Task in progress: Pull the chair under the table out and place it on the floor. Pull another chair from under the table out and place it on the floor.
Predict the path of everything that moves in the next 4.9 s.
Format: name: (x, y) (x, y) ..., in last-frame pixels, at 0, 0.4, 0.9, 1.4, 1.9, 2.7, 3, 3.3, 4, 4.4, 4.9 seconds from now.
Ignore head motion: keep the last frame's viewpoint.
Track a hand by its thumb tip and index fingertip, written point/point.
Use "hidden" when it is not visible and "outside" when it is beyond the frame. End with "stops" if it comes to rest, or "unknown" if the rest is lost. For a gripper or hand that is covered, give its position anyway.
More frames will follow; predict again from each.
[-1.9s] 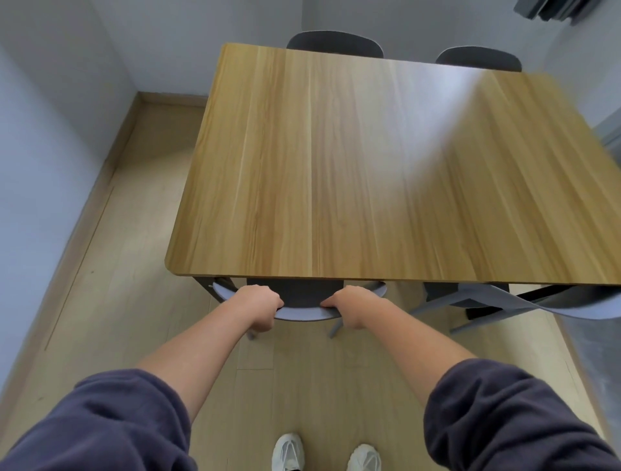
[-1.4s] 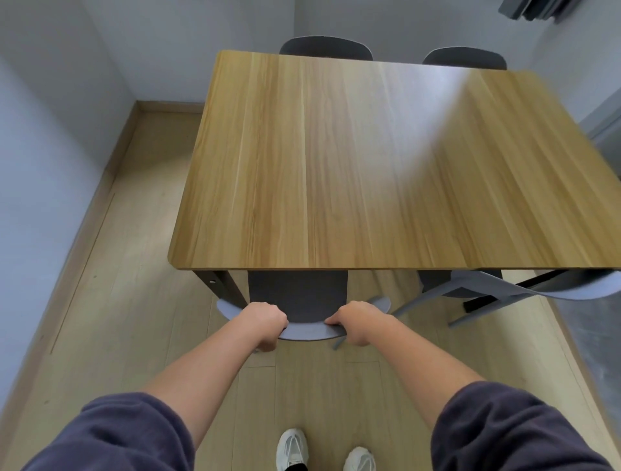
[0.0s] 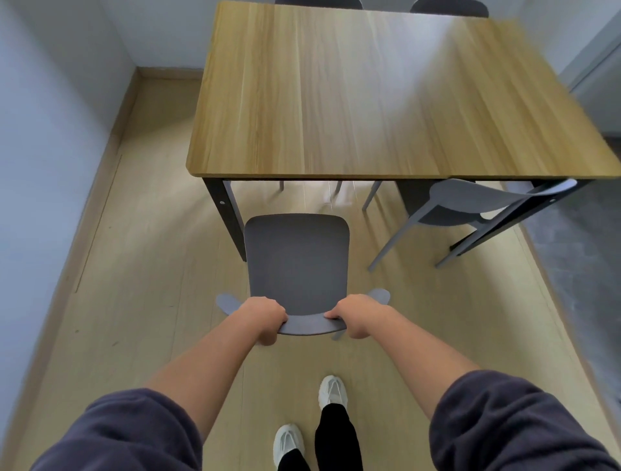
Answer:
gray plastic chair: (299, 279) (300, 298) (305, 324) (306, 339) (302, 351) (253, 340) stops
gray plastic chair: (461, 206) (461, 206) (461, 206) (461, 206) (461, 206) (461, 206) (461, 206) (461, 206) (473, 211) (465, 214) (466, 225)
left hand: (268, 324)/(275, 322) (266, 358)/(273, 355) (277, 417)/(286, 412) (278, 460)/(287, 449) outside (438, 391)/(430, 357) (497, 330)/(488, 301) (511, 247)/(506, 228) (491, 191)/(488, 197) (491, 198)/(484, 199) (502, 219)/(496, 222)
right hand: (356, 318)/(335, 320) (359, 352)/(339, 354) (373, 406)/(358, 405) (378, 445)/(373, 456) outside (525, 396)/(492, 360) (575, 335)/(538, 304) (584, 257)/(554, 229) (559, 190)/(545, 195) (550, 191)/(532, 198) (560, 218)/(546, 223)

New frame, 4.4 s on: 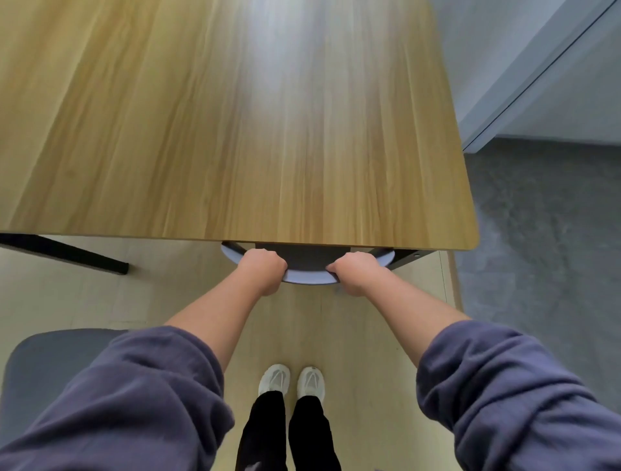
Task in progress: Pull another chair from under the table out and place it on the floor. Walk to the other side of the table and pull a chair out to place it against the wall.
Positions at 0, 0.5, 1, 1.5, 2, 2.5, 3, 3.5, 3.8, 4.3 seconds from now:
gray plastic chair: (309, 264) (305, 278) (296, 310) (294, 343) (296, 386) (294, 430) (290, 456) stops
left hand: (272, 274)/(275, 271) (267, 311)/(273, 308) (244, 400)/(251, 389) (240, 457)/(247, 445) outside outside outside outside outside (577, 406)/(570, 352)
right hand: (350, 273)/(337, 275) (350, 315)/(337, 316) (340, 410)/(319, 399) (344, 467)/(330, 469) outside outside outside outside outside (619, 412)/(598, 359)

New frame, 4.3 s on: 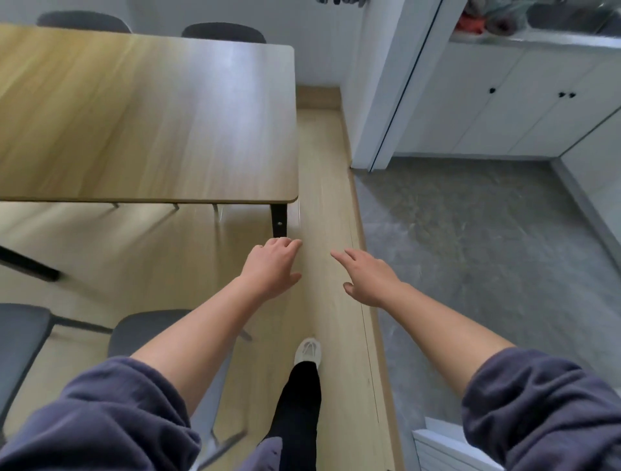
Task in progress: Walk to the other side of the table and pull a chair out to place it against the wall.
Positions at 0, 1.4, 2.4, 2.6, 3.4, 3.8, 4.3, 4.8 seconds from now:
left hand: (301, 269)/(300, 235) (337, 60)/(329, 48) (276, 9)/(270, 7) (268, 3)/(261, 3) (208, 5)/(205, 11) (204, 13)/(191, 18) (242, 30)/(239, 30) (248, 36)/(245, 41)
right hand: (346, 280)/(333, 246) (367, 66)/(354, 52) (301, 7)/(287, 2) outside outside (183, 5)/(177, 16) (207, 30)/(212, 37) (211, 35)/(218, 42)

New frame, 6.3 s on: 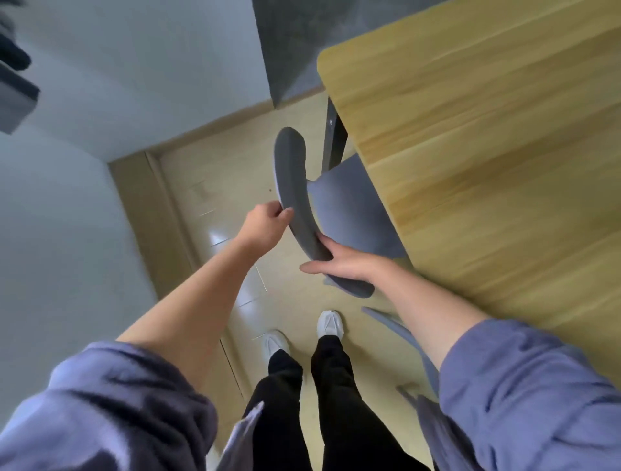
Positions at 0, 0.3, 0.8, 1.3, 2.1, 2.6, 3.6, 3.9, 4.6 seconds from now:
gray plastic chair: (335, 212) (336, 214) (318, 224) (280, 247) (232, 275) (210, 288) (211, 294) (213, 292) (209, 270)
left hand: (286, 207)/(285, 224) (292, 220)/(298, 233) (246, 243)/(254, 261) (178, 279)/(185, 298) (92, 330)/(93, 352) (48, 352)/(49, 373) (33, 357)/(29, 381) (33, 355)/(30, 374) (259, 373)/(280, 338)
right hand: (301, 266)/(313, 231) (319, 242)/(319, 251) (284, 264)/(285, 270) (227, 300)/(233, 295) (148, 348)/(169, 327) (112, 370)/(137, 344) (83, 375)/(120, 346) (94, 380)/(121, 352) (297, 373)/(312, 350)

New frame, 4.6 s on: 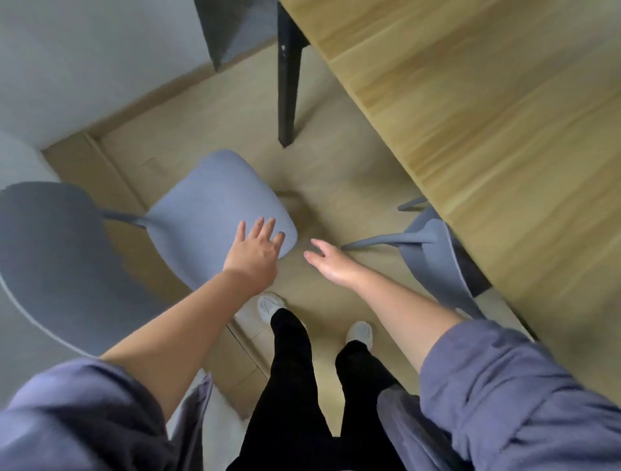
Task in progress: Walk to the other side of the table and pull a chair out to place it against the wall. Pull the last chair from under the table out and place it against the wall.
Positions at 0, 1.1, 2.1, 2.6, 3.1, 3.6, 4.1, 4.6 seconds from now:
gray plastic chair with white sticker: (441, 262) (507, 307) (499, 331) (484, 361) (464, 359) (423, 414) (395, 438) (396, 449)
left hand: (270, 257)/(281, 226) (485, 311)/(471, 305) (465, 342)/(463, 335) (425, 379)/(423, 372) (412, 390)/(409, 381) (356, 460)/(351, 450) outside outside
right hand: (304, 251)/(311, 239) (514, 359)/(502, 329) (507, 380)/(474, 351) (463, 438)/(434, 381) (428, 390)/(410, 378) (377, 469)/(361, 432) outside/(339, 460) outside/(336, 464)

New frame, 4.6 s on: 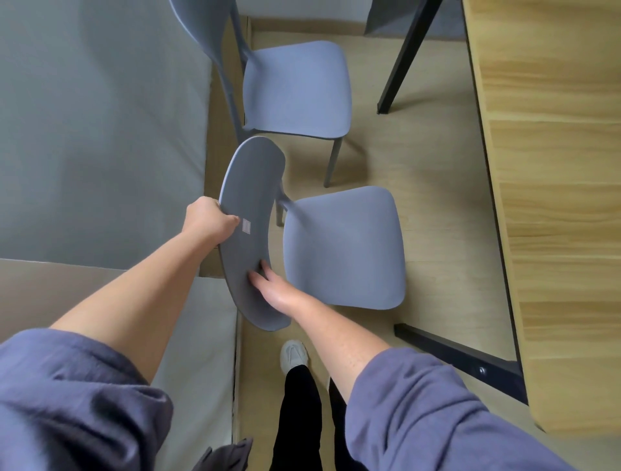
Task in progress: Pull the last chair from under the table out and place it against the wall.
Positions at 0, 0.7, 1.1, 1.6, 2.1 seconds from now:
gray plastic chair with white sticker: (318, 243) (288, 247) (270, 247) (264, 249) (258, 250)
left hand: (233, 218)/(229, 222) (192, 223)/(185, 225) (164, 222)/(159, 223) (151, 216)/(149, 214) (140, 219)/(137, 214)
right hand: (248, 269)/(258, 256) (210, 274)/(222, 261) (190, 275)/(200, 263) (178, 280)/(190, 266) (173, 284)/(188, 266)

